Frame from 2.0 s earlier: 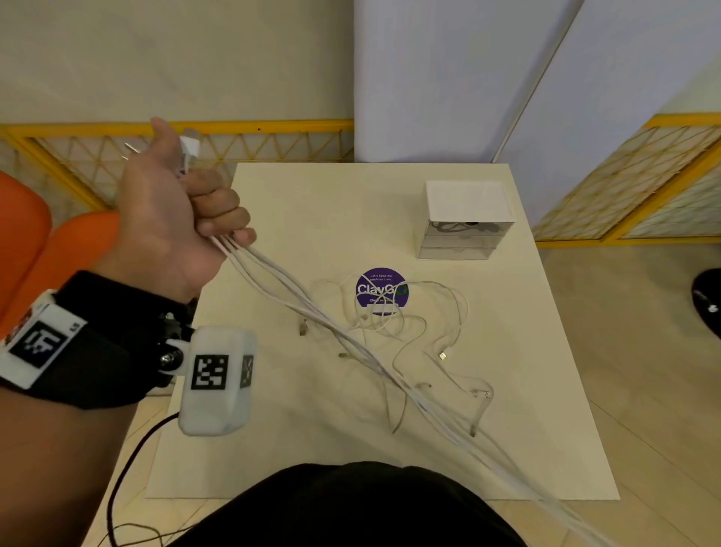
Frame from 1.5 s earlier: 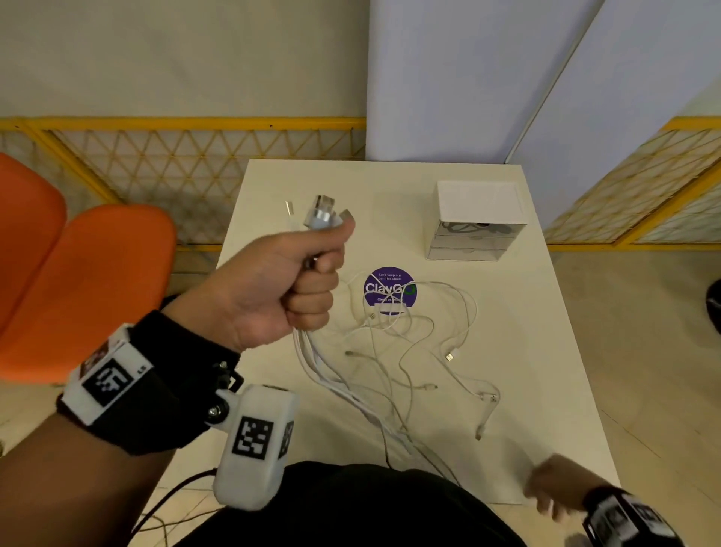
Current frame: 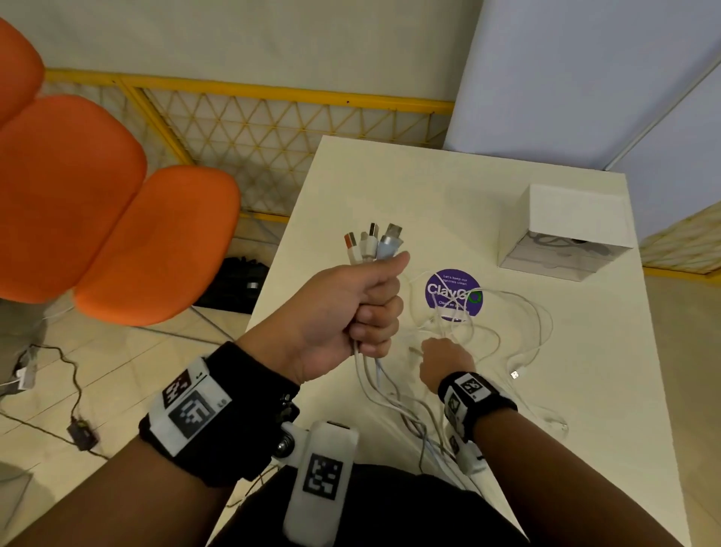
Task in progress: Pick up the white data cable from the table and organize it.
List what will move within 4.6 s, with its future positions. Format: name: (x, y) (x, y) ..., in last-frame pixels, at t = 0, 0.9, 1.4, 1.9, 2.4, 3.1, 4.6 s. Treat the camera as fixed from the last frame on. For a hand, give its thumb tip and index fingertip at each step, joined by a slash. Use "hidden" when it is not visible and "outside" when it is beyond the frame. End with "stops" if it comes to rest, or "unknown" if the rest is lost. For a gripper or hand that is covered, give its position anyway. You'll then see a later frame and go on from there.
bundle of white data cables: (377, 386) (420, 379) (419, 374) (401, 384) (452, 408) (442, 405) (434, 400)
thick white data cable: (417, 352) (455, 329) (443, 310) (466, 333) (545, 322) (360, 123) (392, 486)
white data cable: (539, 327) hidden hidden hidden hidden (468, 368) (499, 248)
left hand: (410, 258)/(358, 294) (471, 288)/(465, 298) (406, 202)/(416, 271) (436, 241)/(406, 276) (508, 291)/(492, 321) (432, 226)/(454, 266) (525, 309)/(515, 339)
right hand: (425, 358)/(425, 351) (457, 299)/(451, 317) (484, 332)/(484, 351) (478, 319)/(476, 325) (524, 206)/(509, 235) (473, 345)/(463, 358) (512, 239)/(484, 254)

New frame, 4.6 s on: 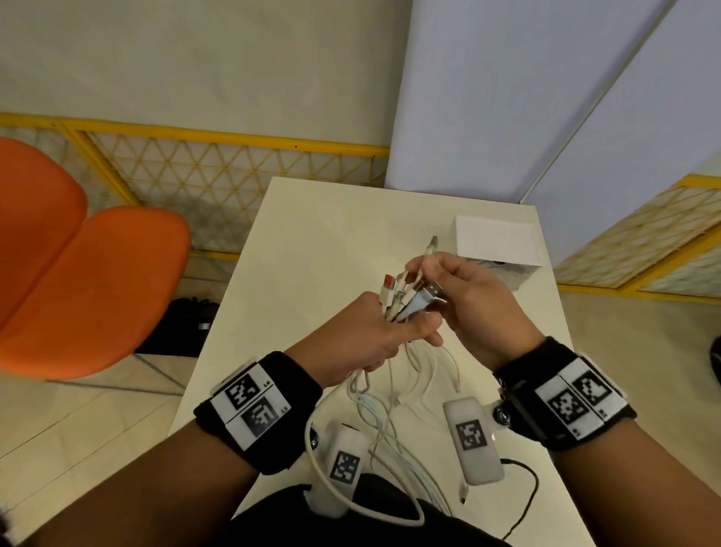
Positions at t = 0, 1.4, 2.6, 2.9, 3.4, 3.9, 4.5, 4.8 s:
bundle of white data cables: (370, 406) (371, 380) (379, 416) hidden hidden hidden (441, 392) (471, 407)
white data cable: (428, 271) (392, 305) (518, 325) hidden hidden hidden hidden hidden
left hand: (439, 317)/(435, 344) (378, 274)/(395, 295) (466, 354)/(444, 383) unknown
right hand: (425, 259)/(405, 273) (401, 302)/(409, 301) (534, 302)/(593, 339) unknown

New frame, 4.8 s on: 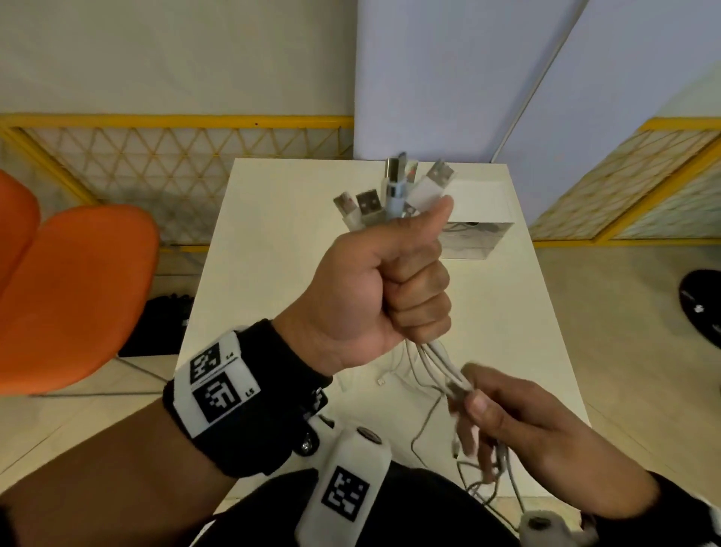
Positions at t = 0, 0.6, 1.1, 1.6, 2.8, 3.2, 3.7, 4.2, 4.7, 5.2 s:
bundle of white data cables: (439, 363) (417, 337) (359, 360) (333, 379) (370, 343) (392, 321) (366, 323) (350, 335) (348, 370) (341, 358)
white data cable: (443, 396) (443, 396) (443, 396) (443, 396) (434, 304) (410, 277) (379, 262) (393, 303) (354, 310) (336, 339)
left hand: (455, 210)/(379, 264) (376, 171)/(315, 235) (265, 164)/(216, 224) (322, 213)/(295, 275) (391, 238)/(400, 258) (417, 217)/(424, 251) (338, 168)/(351, 213) (357, 181)/(337, 224) (368, 259)/(350, 269) (387, 251)/(382, 275)
right hand: (459, 405)/(467, 416) (460, 436)/(509, 445) unknown

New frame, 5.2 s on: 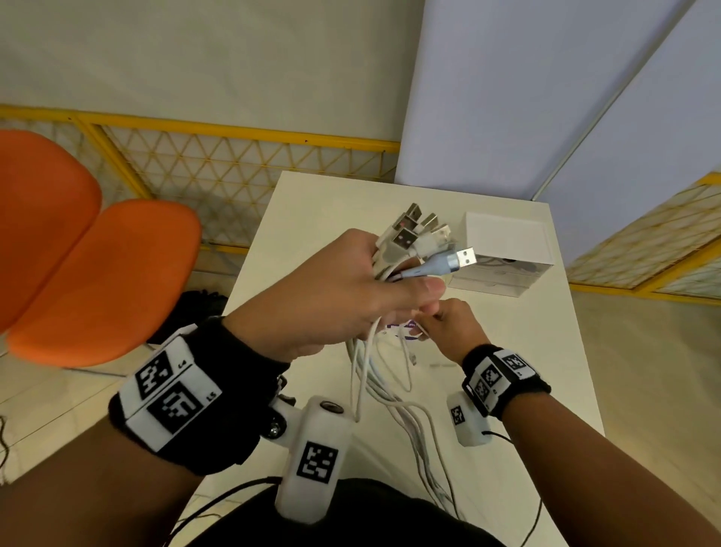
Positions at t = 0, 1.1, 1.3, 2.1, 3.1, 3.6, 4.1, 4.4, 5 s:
bundle of white data cables: (377, 383) (383, 366) (378, 383) (405, 376) hidden hidden hidden (391, 353) (376, 312)
white data cable: (366, 361) (459, 149) (528, 153) (461, 401) hidden hidden hidden hidden hidden
white data cable: (469, 340) (469, 340) (469, 340) (469, 340) (469, 340) (469, 340) (469, 340) (469, 340) (429, 351)
left hand: (434, 285)/(427, 308) (418, 263)/(405, 280) (423, 293)/(412, 305) (450, 256)/(401, 298) unknown
right hand: (413, 309)/(412, 326) (401, 292)/(398, 303) (467, 309)/(461, 324) (592, 380)/(590, 362) unknown

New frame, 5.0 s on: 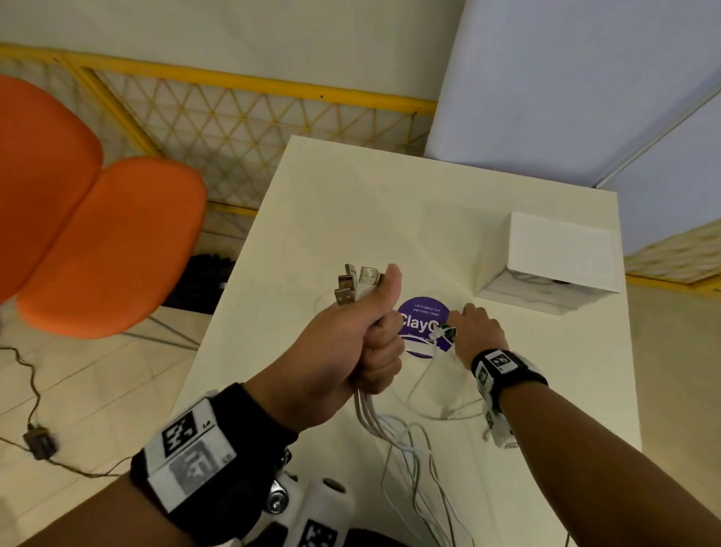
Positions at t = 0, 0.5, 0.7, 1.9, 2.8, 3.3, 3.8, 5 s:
bundle of white data cables: (372, 420) (376, 393) (377, 400) (353, 519) outside outside outside hidden
white data cable: (445, 389) (465, 361) (476, 364) outside (640, 535) outside hidden hidden
left hand: (398, 272)/(355, 337) (387, 262)/(357, 314) (395, 273)/(360, 314) (343, 289)/(326, 376) (367, 370)/(355, 444) (394, 393)/(403, 441) (458, 431)/(375, 446) unknown
right hand: (456, 331)/(450, 316) (480, 314)/(477, 307) (494, 286)/(487, 296) (466, 398)/(479, 436) (694, 386)/(714, 437) unknown

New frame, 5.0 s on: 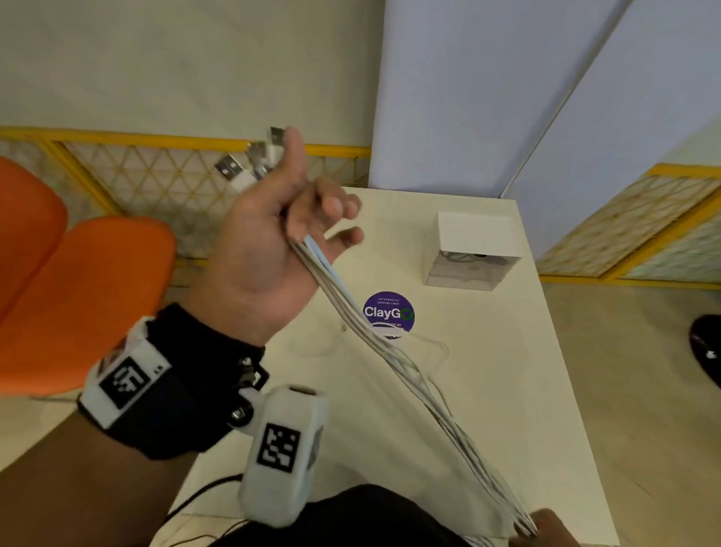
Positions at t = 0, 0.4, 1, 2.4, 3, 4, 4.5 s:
bundle of white data cables: hidden hidden hidden (278, 304) (333, 311) (389, 307) hidden
thin white data cable: (411, 335) (411, 335) (411, 335) (324, 272) (407, 222) (413, 283) hidden

